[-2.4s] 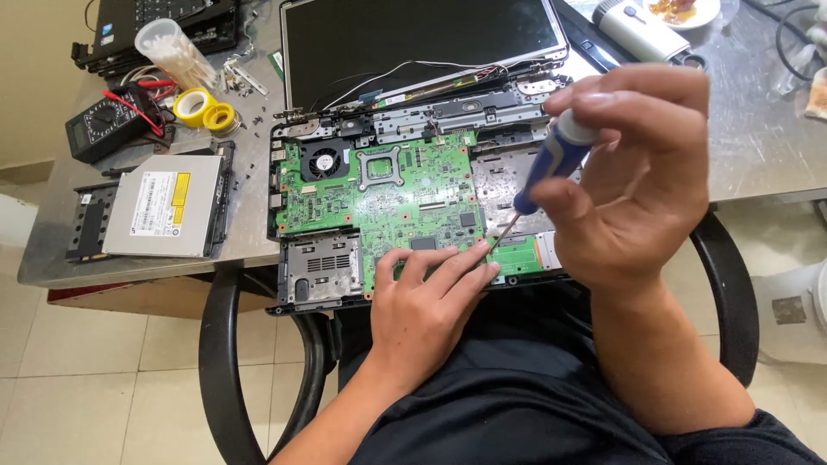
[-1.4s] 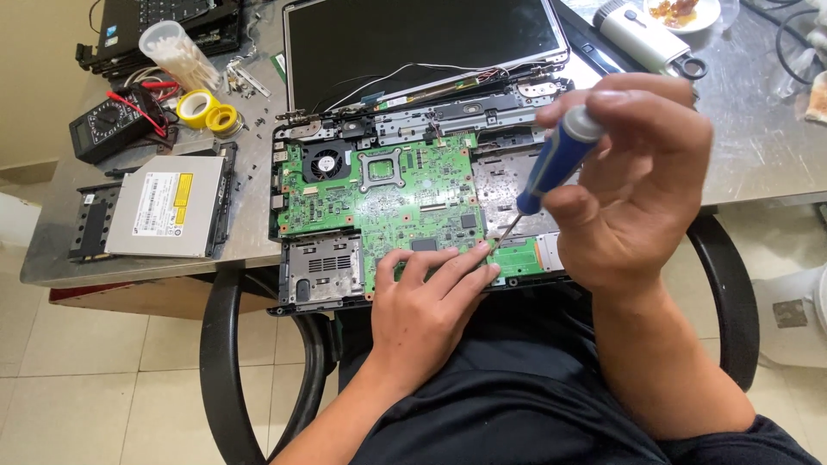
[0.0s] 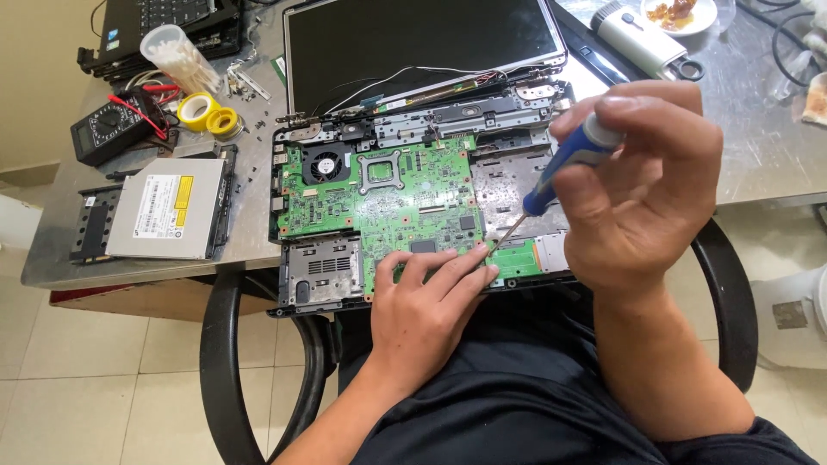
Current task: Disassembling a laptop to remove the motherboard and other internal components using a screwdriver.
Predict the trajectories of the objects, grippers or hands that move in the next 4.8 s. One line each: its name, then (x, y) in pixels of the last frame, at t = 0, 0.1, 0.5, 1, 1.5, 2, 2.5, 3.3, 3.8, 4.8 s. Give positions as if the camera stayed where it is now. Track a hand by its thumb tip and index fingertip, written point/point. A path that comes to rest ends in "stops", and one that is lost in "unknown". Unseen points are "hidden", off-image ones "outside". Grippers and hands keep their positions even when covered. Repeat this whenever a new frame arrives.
blue and gray screwdriver: (556, 176) (556, 173) (553, 174) (552, 172) (550, 177) (552, 172) (553, 179) (563, 172) (580, 166) (569, 177)
right hand: (569, 170)/(619, 112) (610, 145)/(633, 90) (622, 150)/(618, 104) (590, 153)/(623, 100) (619, 162)/(620, 112) (591, 140)/(630, 101) (626, 170)/(615, 118) (615, 150)/(640, 106) (643, 144)/(674, 99) (589, 165)/(662, 111)

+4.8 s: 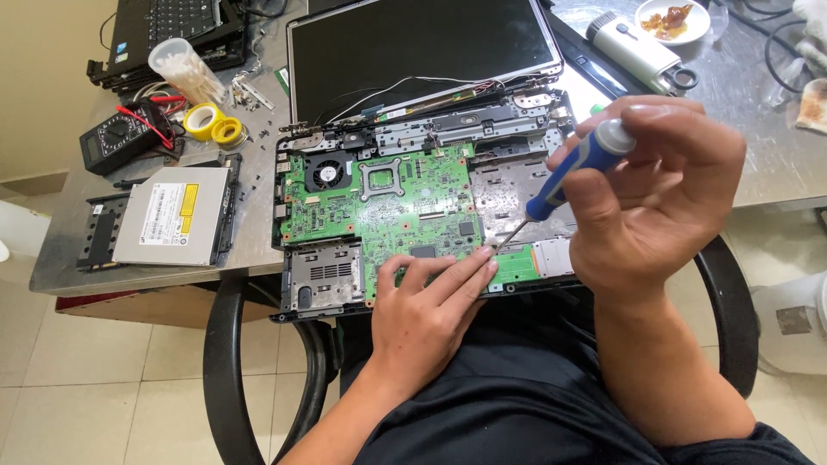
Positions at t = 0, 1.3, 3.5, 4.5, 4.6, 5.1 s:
blue and gray screwdriver: (560, 183) (592, 176) (754, 191) (660, 164) (654, 157) (699, 153)
left hand: (482, 283)/(495, 261) (483, 290)/(491, 262) (399, 300)/(394, 268) (585, 274)/(581, 226) (585, 273)/(582, 226) (584, 266)/(576, 227)
right hand: (578, 172)/(646, 121) (653, 149)/(693, 114) (824, 168)/(809, 168) (670, 168)/(702, 99) (651, 151)/(689, 90) (748, 116)/(717, 90)

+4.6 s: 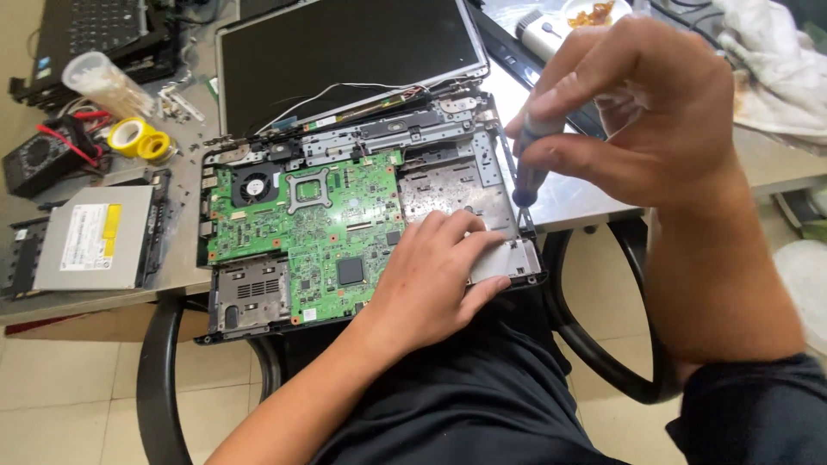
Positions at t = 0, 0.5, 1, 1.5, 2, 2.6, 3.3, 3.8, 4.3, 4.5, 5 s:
blue and gray screwdriver: (530, 176) (561, 174) (530, 173) (514, 180) (524, 174) (524, 170) (526, 174) (526, 169) (524, 165) (535, 166) (530, 170)
right hand: (527, 169)/(552, 109) (596, 138)/(573, 109) (528, 192)/(508, 143) (490, 157)/(483, 142) (524, 160)/(494, 127) (532, 133)/(494, 114) (537, 134)/(497, 115) (507, 170)/(492, 136) (510, 154)/(487, 113) (544, 138)/(501, 115) (517, 151)/(504, 111)

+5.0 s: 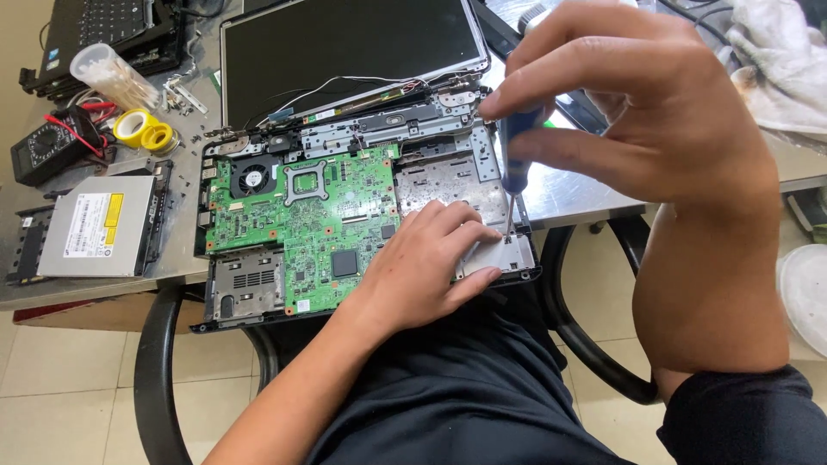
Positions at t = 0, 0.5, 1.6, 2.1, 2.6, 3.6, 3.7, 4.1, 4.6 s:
blue and gray screwdriver: (518, 161) (529, 151) hidden hidden hidden (535, 191) (535, 192) (535, 206) (539, 206)
left hand: (496, 275)/(493, 238) (495, 273)/(494, 238) (192, 181)/(185, 193) (188, 194)/(182, 192) (282, 211)/(273, 187) (494, 278)/(503, 243) (493, 276)/(502, 246) (490, 274)/(509, 244) (489, 275)/(501, 205)
right hand: (506, 142)/(492, 102) (543, 104)/(530, 63) unknown

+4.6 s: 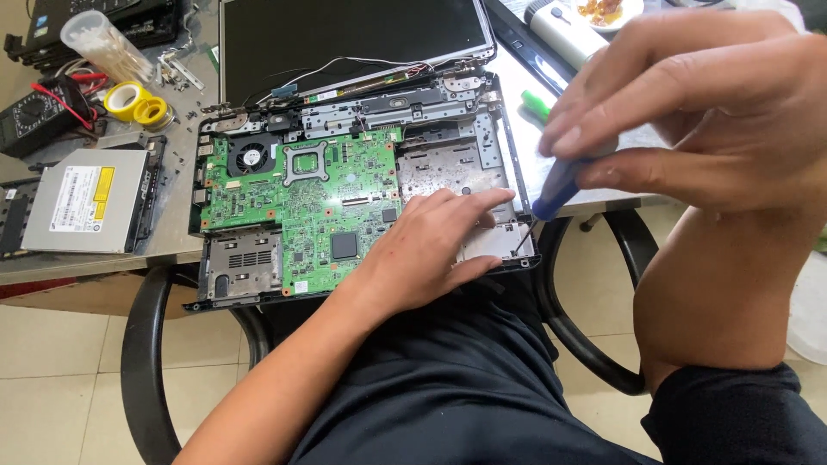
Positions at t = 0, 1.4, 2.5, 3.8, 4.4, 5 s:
blue and gray screwdriver: (557, 189) (539, 186) (540, 174) (536, 175) (534, 177) (545, 178)
left hand: (492, 263)/(508, 194) (494, 263)/(507, 191) (496, 264)/(506, 203) (495, 263)/(506, 208) (497, 262)/(515, 191) (512, 265)/(524, 189)
right hand: (582, 190)/(571, 127) (552, 190)/(535, 141) (552, 143)/(532, 111) (548, 153)/(530, 121) (543, 162)/(526, 121) (554, 174)/(547, 124)

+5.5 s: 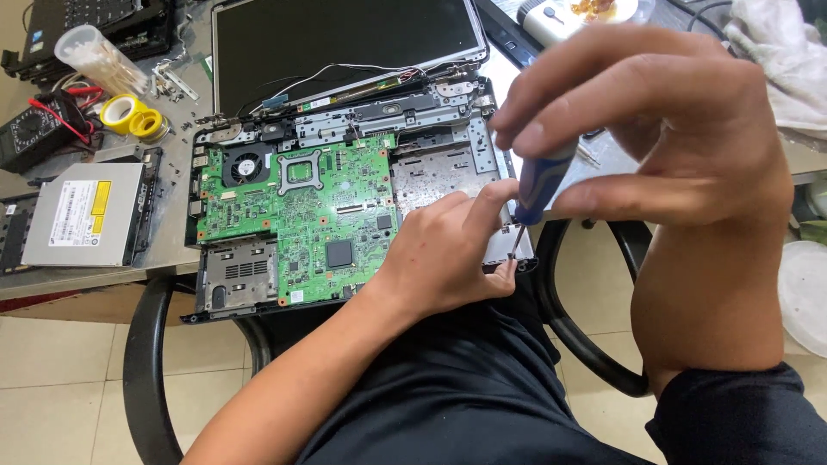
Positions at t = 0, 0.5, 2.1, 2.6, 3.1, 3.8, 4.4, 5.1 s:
blue and gray screwdriver: (536, 191) (539, 175) hidden hidden hidden (514, 177) (468, 177) (501, 147)
small green circuit board with metal card slot: (499, 245) (499, 245) (499, 245) (499, 245) (499, 245) (453, 242) (431, 214) (463, 184)
left hand: (503, 264)/(515, 192) (499, 266)/(512, 192) (169, 171)/(163, 173) (133, 161)/(124, 144) (416, 296)/(431, 234) (409, 255)/(419, 221) (379, 228)/(365, 190) (328, 400)/(350, 373)
right hand: (552, 190)/(527, 140) (558, 136)/(550, 96) unknown

